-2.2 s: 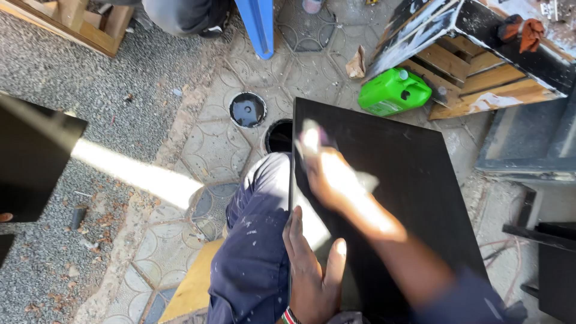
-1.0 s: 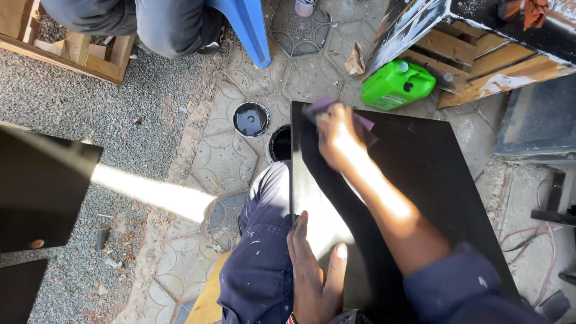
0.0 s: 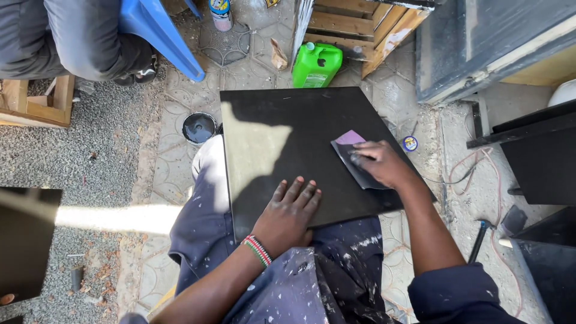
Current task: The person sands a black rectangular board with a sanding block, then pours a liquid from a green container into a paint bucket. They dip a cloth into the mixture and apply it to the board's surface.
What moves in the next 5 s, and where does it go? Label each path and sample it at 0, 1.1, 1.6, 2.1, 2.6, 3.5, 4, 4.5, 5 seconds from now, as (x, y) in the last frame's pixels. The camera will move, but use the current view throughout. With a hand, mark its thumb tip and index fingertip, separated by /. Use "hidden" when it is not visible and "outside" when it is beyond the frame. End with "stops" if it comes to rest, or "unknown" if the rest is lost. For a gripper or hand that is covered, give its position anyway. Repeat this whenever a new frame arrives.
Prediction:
black rectangular board: (311, 153) (279, 182) (263, 170) (263, 165) (266, 167) (279, 180) (272, 174) (269, 173) (264, 168)
folded black and purple sandpaper: (358, 159) (351, 145) (342, 167) (309, 160) (297, 117) (285, 162) (352, 124) (332, 103) (316, 108)
left hand: (310, 229)/(320, 192) (309, 138)/(306, 123) (305, 137)/(297, 117) (265, 99)/(260, 93) (240, 85)/(263, 97) (221, 107)/(202, 97) (321, 120)/(316, 103) (289, 102)/(285, 89) (284, 97)/(280, 89)
right hand: (355, 160)/(353, 155) (333, 153)/(345, 133) (325, 182)/(336, 161) (301, 172)/(293, 171) (285, 135)/(278, 113) (278, 172)/(282, 169) (349, 123)/(364, 116) (341, 107)/(337, 99) (317, 120)/(323, 114)

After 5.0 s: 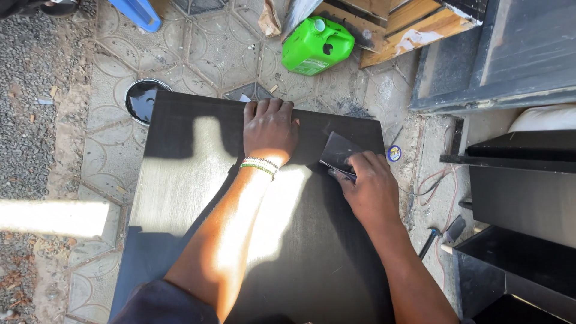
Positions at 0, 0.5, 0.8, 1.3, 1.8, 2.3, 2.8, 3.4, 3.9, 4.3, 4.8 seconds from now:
black rectangular board: (259, 216) (264, 229) (273, 263) (266, 268) (264, 269) (264, 262) (265, 260) (263, 260) (258, 259) (257, 266) (255, 260)
folded black and purple sandpaper: (342, 155) (344, 173) (340, 192) (329, 209) (344, 213) (334, 209) (339, 205) (356, 209) (330, 178) (336, 183) (336, 185)
left hand: (296, 121)/(290, 107) (295, 135)/(289, 123) (298, 170)/(292, 155) (290, 180)/(283, 164) (292, 187)/(290, 163) (289, 182)/(289, 161) (291, 183)/(293, 160) (291, 181)/(296, 162) (289, 186)/(295, 166) stops
right hand: (340, 172)/(350, 166) (328, 187)/(317, 170) (332, 204)/(316, 190) (323, 219)/(305, 203) (347, 222)/(329, 212) (334, 218)/(312, 208) (351, 214)/(330, 207) (346, 221)/(353, 197) (329, 173)/(331, 169) (327, 180)/(337, 173) (333, 179)/(338, 174)

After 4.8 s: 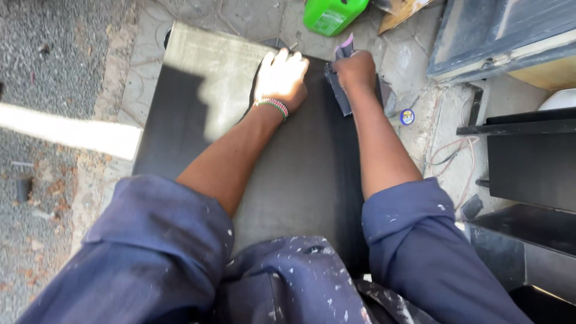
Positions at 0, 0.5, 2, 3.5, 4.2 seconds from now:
black rectangular board: (261, 148) (265, 152) (280, 147) stops
folded black and purple sandpaper: (338, 76) (355, 78) (337, 84) (323, 91) (342, 70)
left hand: (298, 78)/(305, 63) (303, 74)/(310, 57) (308, 40)/(301, 35) (268, 10)/(280, 17) (286, 9)/(294, 20)
right hand: (336, 67)/(341, 67) (357, 70)/(355, 73) (323, 97)/(317, 86) (297, 94)/(304, 93) (338, 76)/(328, 69)

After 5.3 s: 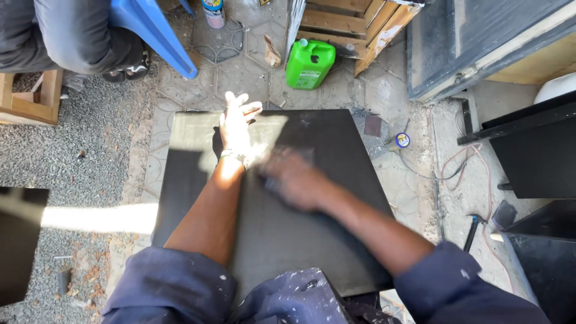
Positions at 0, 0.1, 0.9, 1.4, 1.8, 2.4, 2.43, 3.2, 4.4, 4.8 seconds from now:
black rectangular board: (270, 198) (271, 195) (265, 193) (270, 185) (266, 188) (266, 193) (267, 193) (264, 199) (287, 206) (293, 206)
folded black and purple sandpaper: (286, 168) (301, 142) (333, 115) (272, 121) (287, 122) (231, 122) (233, 126) (306, 141) (352, 124) (305, 127)
left hand: (227, 93)/(247, 94) (223, 90)/(245, 91) (232, 93)/(248, 96) (282, 131)/(283, 125) (295, 127)/(280, 104) (314, 138)/(304, 129) (314, 138)/(305, 129) (291, 123)/(287, 121) (207, 117)/(189, 117) (185, 138)/(186, 123)
right hand: (268, 175)/(256, 167) (308, 148)/(304, 144) (323, 125)/(320, 111) (351, 122)/(362, 118) (348, 121)/(356, 120) (341, 125)/(349, 120) (337, 124)/(345, 118) (304, 129)/(306, 118) (328, 126)/(335, 116) (273, 133)/(277, 121)

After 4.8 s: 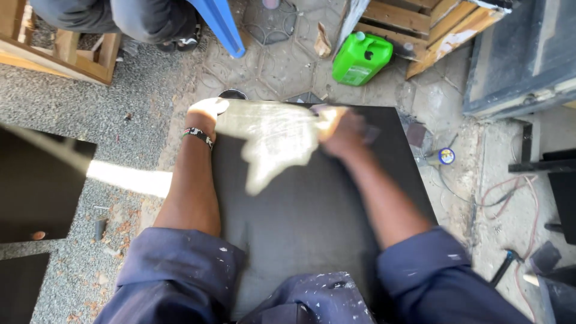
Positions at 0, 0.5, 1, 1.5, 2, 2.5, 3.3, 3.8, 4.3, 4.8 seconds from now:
black rectangular board: (315, 202) (328, 204) (338, 206) (331, 190) (344, 189) (342, 196) (336, 193) (333, 200) (329, 204) (324, 206)
folded black and purple sandpaper: (347, 126) (312, 108) (276, 160) (312, 149) (324, 138) (320, 147) (322, 195) (319, 197) (305, 199) (277, 220)
left hand: (222, 116)/(225, 100) (244, 102)/(245, 89) (241, 107)/(244, 96) (282, 167)/(264, 131) (264, 124)/(263, 121) (253, 280)/(247, 248) (210, 288)/(208, 288) (242, 290)/(240, 274) (237, 286)/(238, 266) (255, 261)/(260, 245)
right hand: (312, 126)/(318, 115) (290, 117)/(294, 104) (269, 180)/(267, 174) (291, 162)/(301, 154) (313, 149)/(308, 128) (307, 155)/(302, 136) (296, 213)/(291, 188) (293, 211)/(287, 188) (289, 213)/(281, 193) (286, 228)/(277, 214)

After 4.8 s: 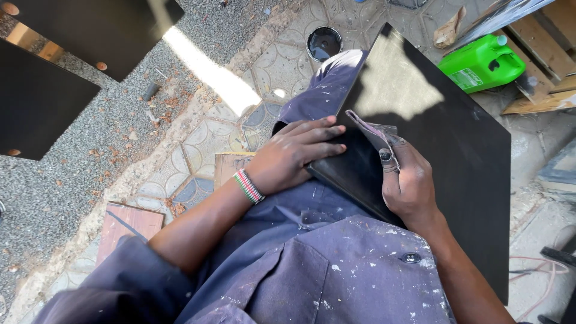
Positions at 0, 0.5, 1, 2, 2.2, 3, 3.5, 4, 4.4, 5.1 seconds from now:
black rectangular board: (428, 148) (429, 137) (420, 132) (449, 130) (454, 130) outside outside (499, 85) (431, 117) (428, 146)
folded black and purple sandpaper: (376, 137) (386, 161) (369, 169) (529, 164) (440, 172) outside outside outside (444, 115) (388, 111)
left hand: (329, 164)/(343, 152) (355, 143)/(365, 140) (361, 150)/(360, 138) (353, 145)/(361, 135) (355, 145)/(365, 133) outside outside (404, 18)/(377, 39) (365, 63)/(350, 65) (359, 72)/(354, 63)
right hand: (383, 148)/(377, 132) (378, 184)/(391, 143) (351, 167)/(367, 170) (512, 186)/(526, 170) (418, 196)/(426, 167) outside outside outside (455, 102)/(469, 87) (407, 93)/(411, 92)

